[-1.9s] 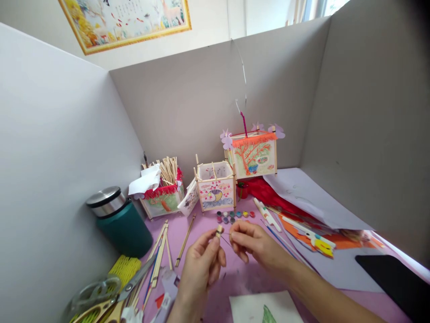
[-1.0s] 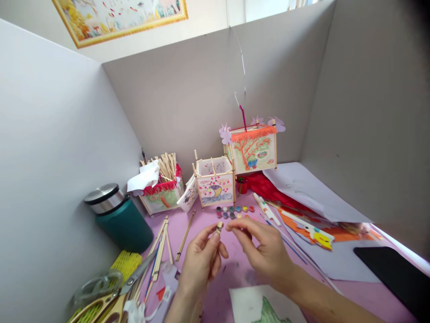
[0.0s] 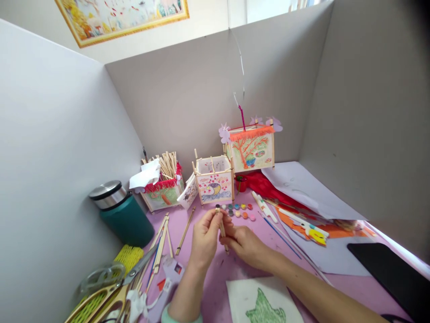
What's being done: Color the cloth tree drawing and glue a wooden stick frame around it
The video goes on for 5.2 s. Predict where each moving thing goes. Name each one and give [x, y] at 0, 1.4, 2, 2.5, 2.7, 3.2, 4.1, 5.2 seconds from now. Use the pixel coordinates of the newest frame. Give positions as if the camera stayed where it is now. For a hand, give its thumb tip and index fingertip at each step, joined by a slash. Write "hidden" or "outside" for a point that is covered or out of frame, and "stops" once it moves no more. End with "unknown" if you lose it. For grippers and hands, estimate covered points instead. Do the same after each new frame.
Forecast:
pair of wooden sticks bound with black bands: [222, 230] [219, 234] [222, 237] [224, 229] [225, 229] [217, 229] [233, 230] [232, 234]
left hand: [221, 213]/[227, 214] [211, 213]/[214, 205] [208, 213]/[214, 206] [222, 220]/[228, 215] [222, 219]/[229, 214] [203, 218]/[209, 217] [208, 228]/[210, 227] [210, 231]/[211, 232]
right hand: [225, 239]/[225, 246] [220, 243]/[226, 252] [221, 243]/[227, 253] [222, 237]/[220, 240] [222, 237]/[219, 239] [224, 236]/[233, 247] [254, 225]/[255, 232] [251, 229]/[255, 236]

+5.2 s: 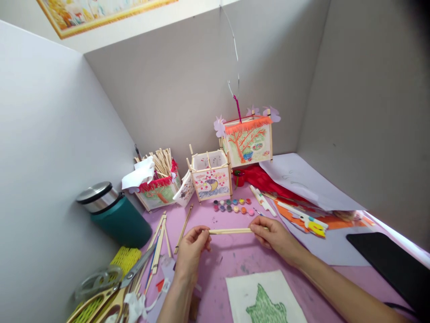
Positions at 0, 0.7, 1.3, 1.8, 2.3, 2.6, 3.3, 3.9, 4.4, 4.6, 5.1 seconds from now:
pair of wooden sticks bound with black bands: [230, 231] [230, 235] [237, 228] [240, 225] [237, 225] [237, 226] [239, 228] [236, 237] [218, 246] [218, 247] [234, 225]
left hand: [208, 229]/[208, 230] [219, 225]/[220, 219] [234, 211]/[237, 208] [242, 208]/[244, 207] [237, 209]/[237, 205] [235, 206]/[237, 203] [236, 206]/[241, 206] [237, 221]/[236, 220] [216, 230]/[215, 229] [215, 230]/[215, 227] [198, 229]/[198, 224]
right hand: [250, 225]/[254, 232] [241, 243]/[237, 248] [241, 241]/[241, 247] [242, 240]/[244, 247] [242, 240]/[241, 246] [241, 240]/[244, 248] [241, 240]/[246, 247] [239, 249]/[241, 258] [280, 225]/[283, 226] [261, 232]/[263, 233] [234, 237]/[240, 244]

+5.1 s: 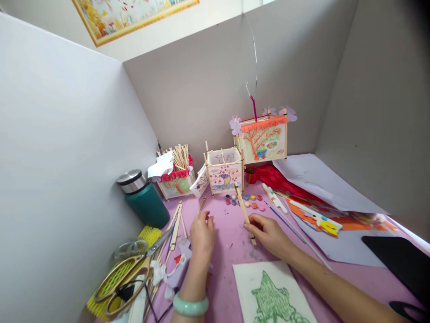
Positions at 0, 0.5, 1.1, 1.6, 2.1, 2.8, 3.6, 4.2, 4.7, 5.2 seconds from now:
pair of wooden sticks bound with black bands: [201, 205] [206, 214] [240, 215] stops
left hand: [212, 216]/[212, 213] [200, 221]/[200, 220] [241, 223]/[239, 219] [240, 225]/[241, 221] [242, 220]/[242, 216] [246, 208]/[247, 204] [245, 209]/[246, 205] stops
right hand: [245, 225]/[251, 232] [247, 225]/[251, 231] [245, 225]/[243, 227] [244, 230]/[240, 233] [244, 235]/[244, 240] [243, 234]/[242, 240] [245, 237]/[244, 240] [246, 241]/[242, 239] unknown

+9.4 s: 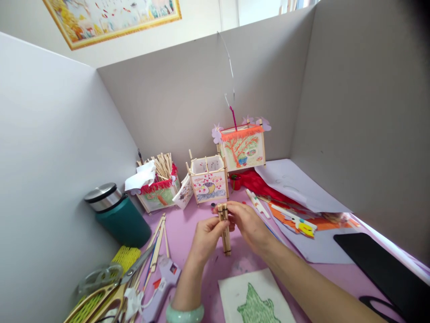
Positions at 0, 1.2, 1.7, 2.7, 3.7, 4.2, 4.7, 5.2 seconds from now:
left hand: [228, 221]/[233, 222] [219, 211]/[221, 205] [222, 214]/[222, 209] [223, 211]/[222, 212] [223, 212]/[224, 207] [221, 222]/[220, 212] [222, 239]/[227, 236] [223, 243]/[229, 240]
right hand: [226, 209]/[216, 210] [218, 221]/[214, 226] [220, 221]/[220, 230] [221, 222]/[220, 230] [220, 222]/[220, 230] [219, 224]/[217, 228] [219, 226]/[222, 232] [218, 230]/[224, 239]

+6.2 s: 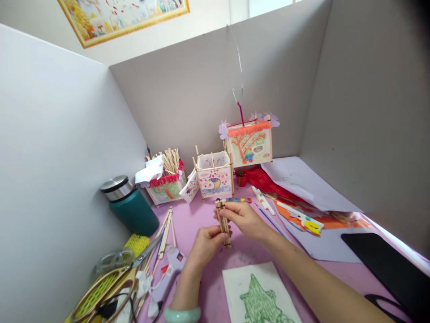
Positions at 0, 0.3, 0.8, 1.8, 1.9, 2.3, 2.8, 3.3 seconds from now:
left hand: [230, 234]/[233, 235] [230, 231]/[232, 232] [230, 231]/[233, 233] [228, 232]/[232, 237] [228, 232]/[232, 235] [230, 232]/[233, 233] [231, 231]/[233, 233] [228, 230]/[228, 223]
right hand: [220, 210]/[216, 215] [219, 209]/[214, 206] [222, 205]/[214, 203] [222, 207]/[217, 205] [222, 206]/[217, 204] [222, 206]/[221, 203] [223, 207]/[220, 204] [221, 207]/[221, 215]

